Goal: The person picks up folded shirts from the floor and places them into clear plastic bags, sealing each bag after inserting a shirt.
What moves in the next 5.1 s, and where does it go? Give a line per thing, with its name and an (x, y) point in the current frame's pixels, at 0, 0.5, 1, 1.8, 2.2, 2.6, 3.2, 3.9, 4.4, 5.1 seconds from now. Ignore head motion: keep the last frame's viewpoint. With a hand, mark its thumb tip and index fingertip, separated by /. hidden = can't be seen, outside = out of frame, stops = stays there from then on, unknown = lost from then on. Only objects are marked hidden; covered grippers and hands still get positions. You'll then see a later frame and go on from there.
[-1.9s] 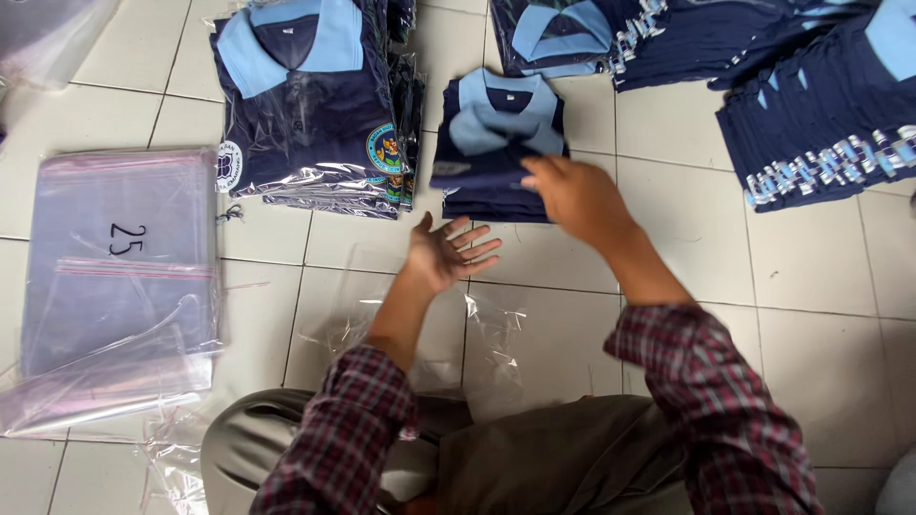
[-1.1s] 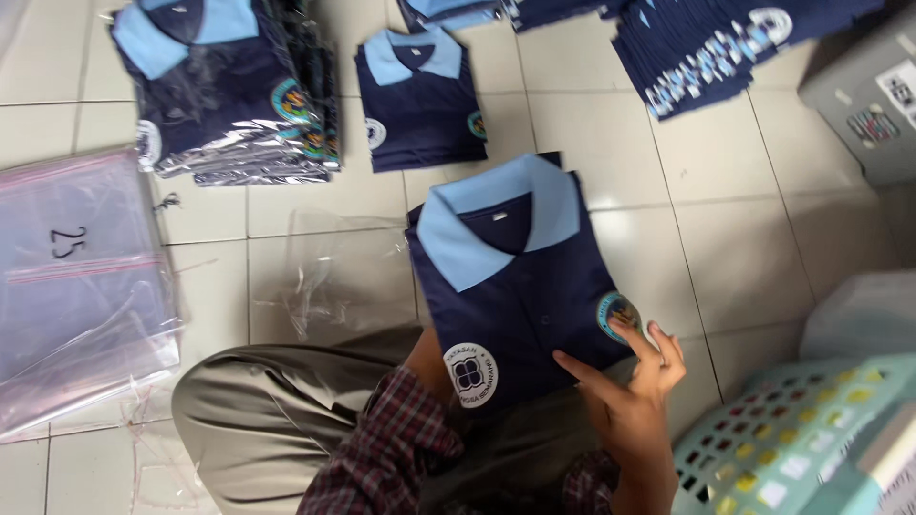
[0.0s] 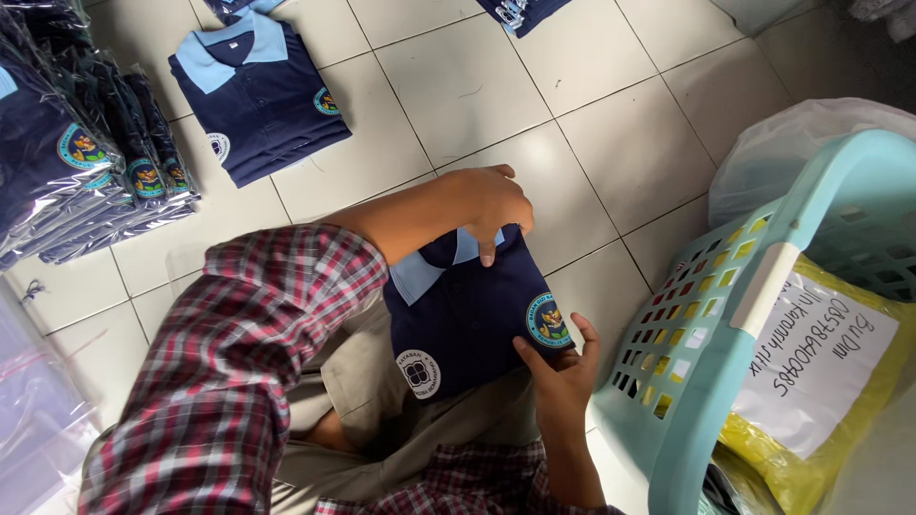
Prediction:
folded navy polo shirt with light blue collar: (475, 308) (508, 324) (503, 324) (485, 320) (488, 321) (498, 323) (370, 444) (469, 374) (465, 364) (465, 382)
clear plastic bag: (257, 284) (257, 284) (257, 284) (257, 284) (257, 284) (257, 284) (257, 284) (273, 291) (272, 264) (297, 264)
left hand: (483, 267)/(504, 240) (536, 267)/(536, 257) (531, 264)/(534, 266) (452, 335)/(450, 338) (447, 341)/(457, 336) (463, 332)/(474, 332) (391, 435)/(391, 407) (231, 341)/(231, 297) (302, 292)/(256, 271) (285, 321)/(296, 324)
right hand: (519, 343)/(570, 315) (564, 342)/(643, 329) (569, 340)/(620, 331) (440, 360)/(432, 325) (469, 377)/(457, 347) (459, 428)/(472, 387) (396, 454)/(401, 421) (481, 393)/(487, 382) (473, 383)/(478, 377) (471, 400)/(476, 389)

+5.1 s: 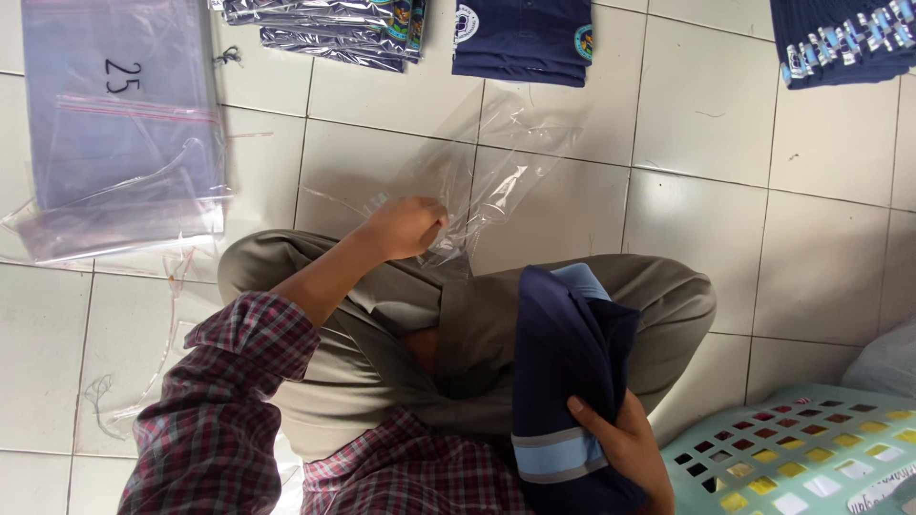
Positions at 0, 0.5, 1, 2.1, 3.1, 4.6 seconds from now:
folded navy polo shirt with light blue collar: (572, 381) (586, 376) (575, 370) (478, 279) (416, 274) (421, 301)
clear plastic bag: (479, 179) (511, 168) (463, 140) (405, 187) (347, 182) (324, 150)
left hand: (436, 222)/(440, 230) (495, 186)/(481, 212) (421, 190)/(413, 200) (393, 219)/(391, 207) (338, 196)/(341, 193) (452, 265)/(459, 233)
right hand: (574, 400)/(576, 392) (586, 402)/(587, 397) (576, 391)/(580, 384) (553, 320)/(501, 268) (476, 291)/(435, 252) (428, 293)/(420, 278)

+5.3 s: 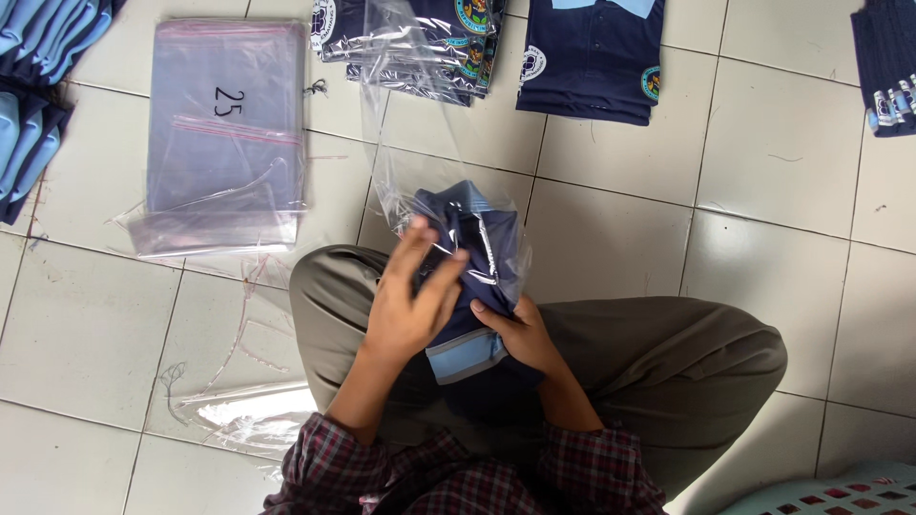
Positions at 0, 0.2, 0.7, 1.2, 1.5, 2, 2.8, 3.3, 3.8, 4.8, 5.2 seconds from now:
folded navy polo shirt with light blue collar: (472, 293) (474, 294) (493, 279) (506, 275) (526, 265) (538, 256) (541, 241) (555, 237) (550, 242) (544, 182) (509, 183)
clear plastic bag: (429, 157) (444, 157) (519, 151) (546, 147) (563, 163) (586, 183) (567, 197) (588, 216) (583, 240) (563, 208) (531, 199)
left hand: (453, 271)/(462, 252) (424, 248)/(433, 235) (444, 221)/(450, 212) (448, 239)/(457, 235) (490, 296)/(495, 297) (517, 342)/(520, 341) (535, 344)/(559, 316) (557, 359)/(562, 346) (523, 374)/(507, 326) (558, 343)/(551, 298) (511, 230)/(505, 236)
right hand: (474, 305)/(469, 292) (477, 304)/(473, 293) (501, 290)/(497, 268) (506, 294)/(512, 269) (519, 273)/(516, 264) (532, 274)/(541, 253) (527, 263)/(534, 278) (551, 269)/(563, 258) (552, 263)/(559, 240) (540, 212)/(568, 170) (527, 220)/(528, 167)

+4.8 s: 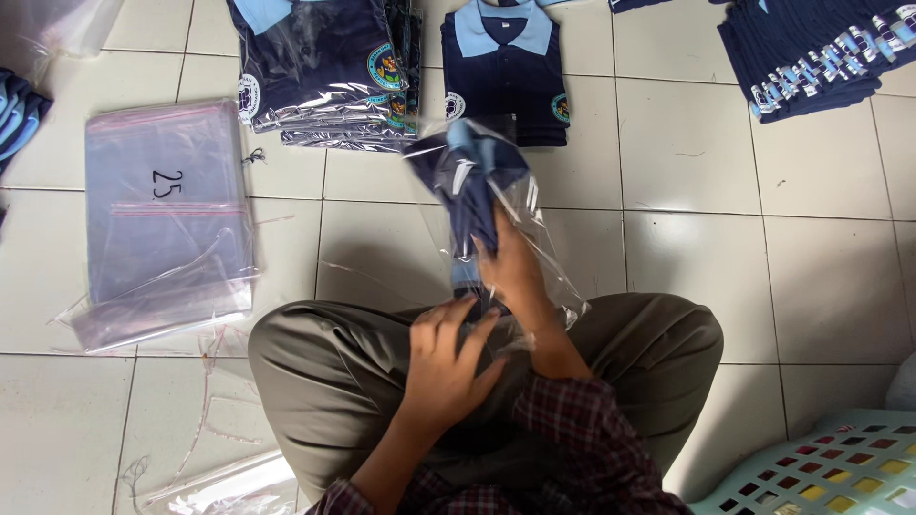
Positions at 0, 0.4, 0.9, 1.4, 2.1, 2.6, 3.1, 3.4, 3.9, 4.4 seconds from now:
folded navy polo shirt with light blue collar: (472, 207) (446, 213) (439, 210) (439, 214) (461, 226) (452, 221) (455, 217) (452, 217) (450, 221) (465, 234)
clear plastic bag: (491, 229) (469, 225) (463, 226) (463, 226) (472, 229) (461, 227) (458, 216) (454, 214) (452, 221) (468, 237)
left hand: (506, 354)/(493, 313) (450, 257)/(447, 263) (394, 185)/(381, 185) (391, 182)/(386, 183) (421, 193)/(423, 178) (545, 234)/(526, 222) (548, 252)/(543, 261) (552, 263)/(544, 270) (505, 300)/(514, 275) (448, 315)/(448, 307)
right hand: (474, 236)/(493, 194) (469, 245)/(461, 196) (439, 242)/(459, 179) (468, 231)/(454, 215) (484, 232)/(473, 202) (453, 229)/(458, 187) (445, 206)/(452, 171) (428, 212)/(433, 172) (412, 244)/(405, 213) (514, 310)/(489, 272)

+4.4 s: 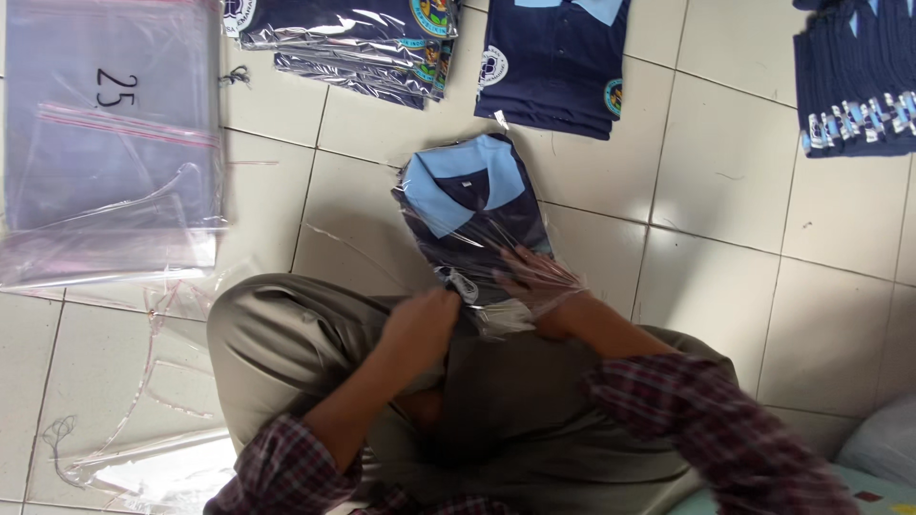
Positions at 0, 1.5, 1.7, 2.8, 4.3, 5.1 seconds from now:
folded navy polo shirt with light blue collar: (475, 226) (479, 209) (480, 210) (496, 235) (483, 218) (468, 195)
clear plastic bag: (479, 233) (480, 217) (482, 215) (500, 216) (491, 222) (472, 207)
left hand: (445, 319)/(446, 310) (447, 261)/(454, 261) (443, 256)/(449, 257) (462, 233)/(436, 177) (518, 212)/(512, 162) (533, 269)/(534, 258)
right hand: (514, 319)/(494, 274) (562, 263)/(534, 252) (546, 250)/(532, 248) (583, 204)/(590, 202) (560, 285)/(560, 267) (552, 252)/(546, 252)

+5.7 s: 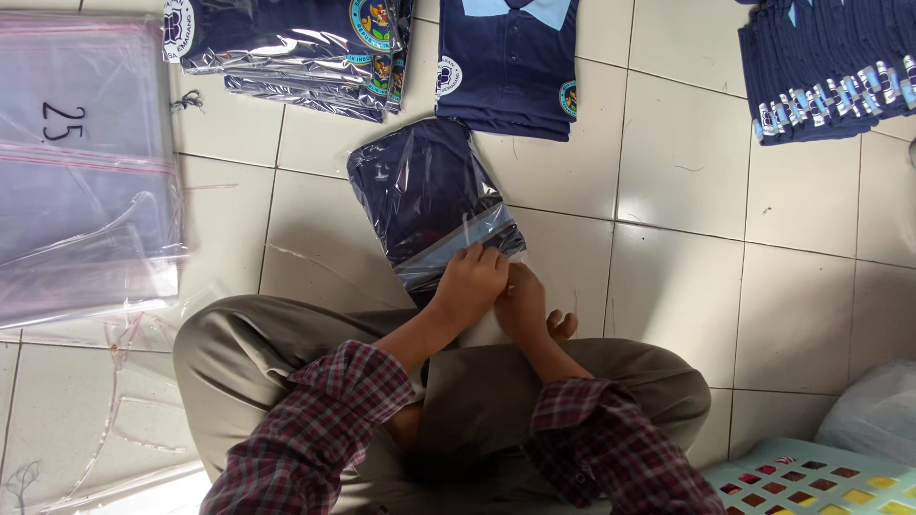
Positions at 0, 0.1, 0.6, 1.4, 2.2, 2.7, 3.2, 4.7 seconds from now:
folded navy polo shirt with light blue collar: (432, 205) (432, 205) (432, 206) (433, 205) (428, 216) (429, 213) (431, 210) (452, 246)
clear plastic bag: (435, 210) (435, 209) (434, 206) (435, 199) (427, 213) (429, 211) (439, 217) (459, 238)
left hand: (494, 262)/(492, 269) (494, 261)/(493, 266) (507, 255)/(502, 275) (517, 258)/(516, 263) (497, 269)/(500, 279) (494, 271)/(498, 281) (506, 283)/(504, 280) (434, 255)/(405, 211)
right hand: (503, 283)/(493, 280) (475, 288)/(482, 263) (439, 219)/(451, 177) (417, 168)/(430, 131) (382, 223)/(355, 194) (380, 221)/(350, 203) (508, 323)/(521, 301) (531, 191)/(540, 191)

